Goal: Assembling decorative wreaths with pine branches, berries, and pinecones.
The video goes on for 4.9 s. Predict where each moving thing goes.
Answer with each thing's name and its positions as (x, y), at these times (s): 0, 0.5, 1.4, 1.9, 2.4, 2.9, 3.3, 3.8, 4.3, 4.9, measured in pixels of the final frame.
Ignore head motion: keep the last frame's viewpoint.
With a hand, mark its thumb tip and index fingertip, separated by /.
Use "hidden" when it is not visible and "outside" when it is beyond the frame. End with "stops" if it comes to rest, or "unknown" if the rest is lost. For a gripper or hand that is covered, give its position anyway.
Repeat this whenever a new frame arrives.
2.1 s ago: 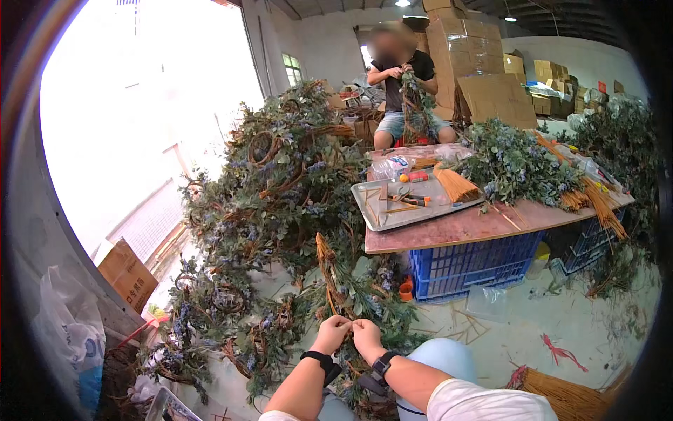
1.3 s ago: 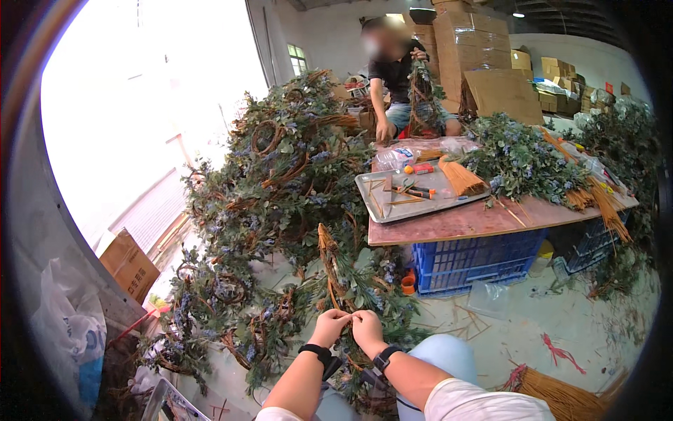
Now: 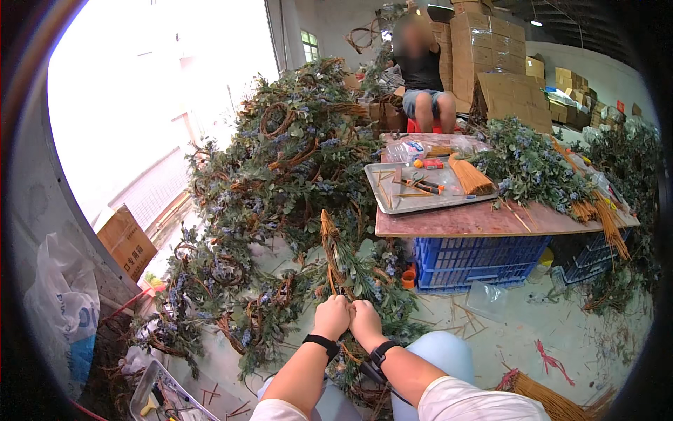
cone-shaped twig wreath with pine, berries and pinecones: (351, 290) (351, 289) (345, 299) (333, 303) (333, 303) (333, 303) (346, 302) (327, 315) (320, 308) (333, 301)
left hand: (349, 306)/(344, 307) (351, 301)/(343, 301) (306, 366)/(333, 343) (299, 373)/(313, 384) (266, 406)/(278, 407) (341, 249)/(311, 231) (340, 298)/(322, 282) (335, 320)/(310, 294) (318, 304)/(304, 288) (333, 300)/(314, 282)
right hand: (351, 308)/(352, 309) (350, 311)/(353, 309) (341, 308)/(344, 303) (356, 359)/(361, 365) (439, 353)/(421, 362) (380, 271)/(374, 274) (364, 294)/(365, 282) (346, 314)/(349, 309) (335, 299)/(340, 299) (345, 288)/(351, 290)

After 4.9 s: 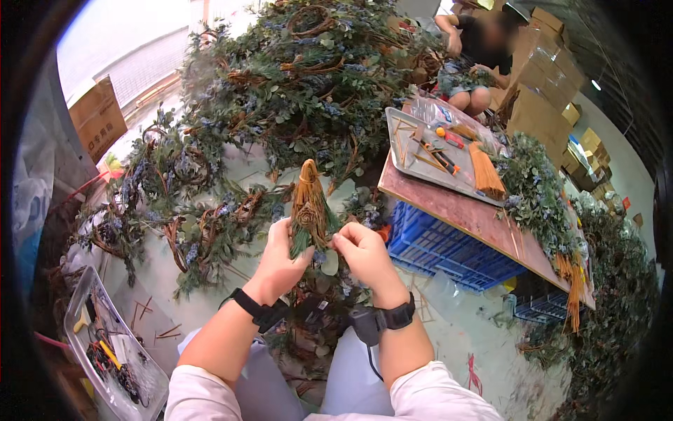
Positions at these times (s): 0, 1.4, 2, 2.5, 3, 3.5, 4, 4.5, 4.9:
cone-shaped twig wreath with pine, berries and pinecones: (313, 255) (318, 259) (337, 259) (354, 259) (339, 258) (302, 258) (297, 257) (305, 259) (306, 260)
left hand: (311, 250)/(294, 220) (323, 256)/(297, 224) (287, 233)/(269, 207) unknown
right hand: (330, 241)/(335, 245) (333, 252)/(328, 253) (288, 237)/(290, 236) (301, 237)/(306, 240) (284, 253)/(290, 250) (326, 254)/(327, 250) (322, 252)/(323, 247) (331, 244)/(329, 243) (317, 245)/(320, 254)

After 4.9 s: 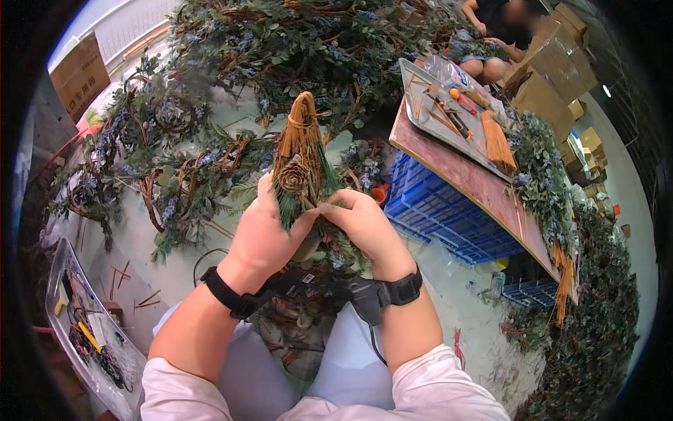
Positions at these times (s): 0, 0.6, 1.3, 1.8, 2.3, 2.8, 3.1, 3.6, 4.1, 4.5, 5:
left hand: (306, 213)/(283, 167) (319, 234)/(308, 195) (297, 208)/(282, 172) (303, 217)/(291, 176) (305, 222)/(294, 181) (317, 228)/(302, 182) (313, 222)/(294, 180) (311, 222)/(290, 178) (309, 236)/(299, 180) (261, 184)/(264, 159) (267, 182)/(274, 165)
right hand: (318, 203)/(321, 215) (338, 191)/(346, 191) (323, 218)/(324, 192) (334, 225)/(334, 201) (339, 214)/(334, 211) (375, 185)/(350, 201) (399, 185)/(354, 178) (339, 203)/(337, 192) (350, 205)/(347, 194) (334, 194)/(339, 179) (327, 203)/(323, 194)

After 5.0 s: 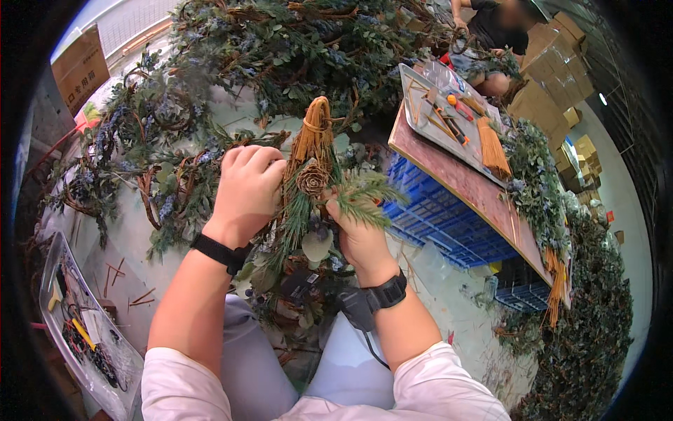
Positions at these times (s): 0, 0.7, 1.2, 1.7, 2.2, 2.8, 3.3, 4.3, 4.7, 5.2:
cone-shaped twig wreath with pine, berries and pinecones: (307, 224) (305, 227) (296, 231) (283, 239) (285, 237) (291, 238) (286, 228) (321, 210) (296, 197) (275, 187)
left hand: (271, 182)/(279, 166) (275, 198)/(281, 188) (263, 194)/(266, 195) (249, 208)/(255, 191) (242, 206)/(244, 195) (253, 206)/(255, 193) (257, 198)/(255, 176) (292, 265)/(286, 207) (279, 220)/(264, 184) (284, 236)/(267, 235)
right hand: (330, 203)/(326, 195) (327, 206)/(325, 200) (316, 216)/(317, 208) (302, 229)/(305, 220) (306, 226)/(308, 218) (309, 225)/(313, 218) (306, 223)/(305, 211) (370, 201)/(363, 199) (316, 217)/(315, 205) (298, 224)/(303, 206)

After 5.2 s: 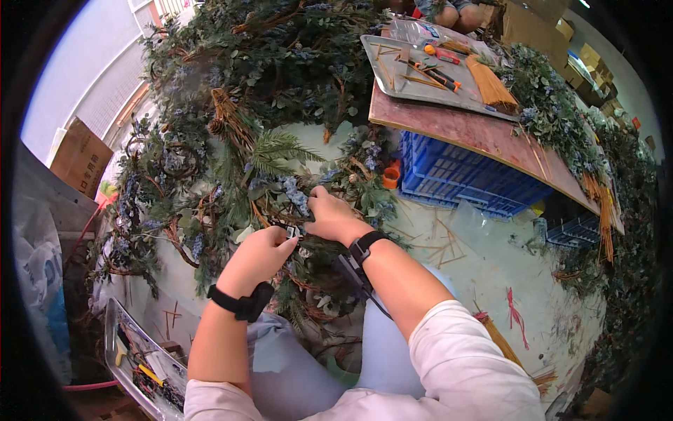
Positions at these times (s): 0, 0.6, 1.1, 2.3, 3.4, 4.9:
cone-shaped twig wreath with pine, berries and pinecones: (276, 200) (257, 149) (222, 170) (213, 181) (252, 150) (262, 188)
left hand: (292, 243)/(280, 245) (302, 244)/(293, 206) (236, 231)/(235, 208) (168, 233)/(186, 211) (221, 241)/(213, 209) (255, 217)/(246, 222)
right hand: (310, 226)/(311, 208) (304, 216)/(311, 184) (293, 225)/(291, 213) (283, 257)/(280, 216) (288, 237)/(308, 212) (285, 204)/(295, 227)

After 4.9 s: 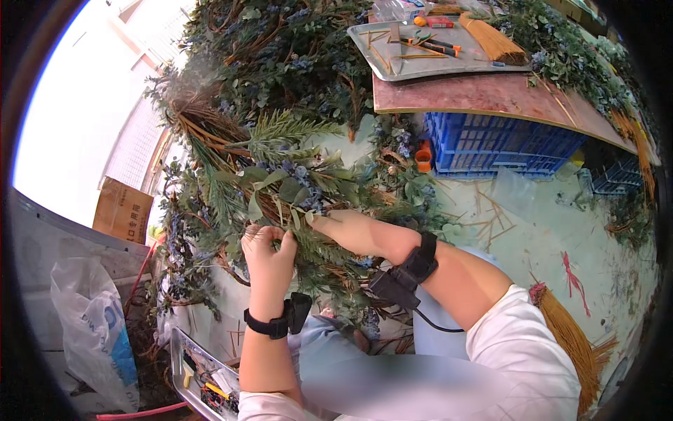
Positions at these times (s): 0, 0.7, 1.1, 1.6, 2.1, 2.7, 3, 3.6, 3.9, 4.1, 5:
cone-shaped twig wreath with pine, berries and pinecones: (284, 205) (333, 154) (342, 155) (328, 157) (303, 161) (299, 164) (305, 158) (296, 169) (275, 184) (287, 177) (301, 165)
left hand: (285, 233)/(277, 240) (268, 234)/(268, 222) (297, 238)/(298, 218) (290, 228)/(290, 211) (295, 220)/(300, 209) (290, 245)/(297, 234) (303, 234)/(313, 220) (291, 230)/(298, 216) (288, 232)/(292, 218) (295, 235)/(299, 222) (292, 247)/(301, 239)
right hand: (306, 217)/(326, 235) (354, 155)/(362, 158) (368, 145)/(370, 153) (345, 160)/(356, 172) (330, 184)/(343, 187) (330, 188)/(340, 193) (332, 183)/(338, 192) (327, 194)/(337, 195) (316, 213)/(332, 208) (319, 205)/(338, 205) (330, 191)/(342, 194)

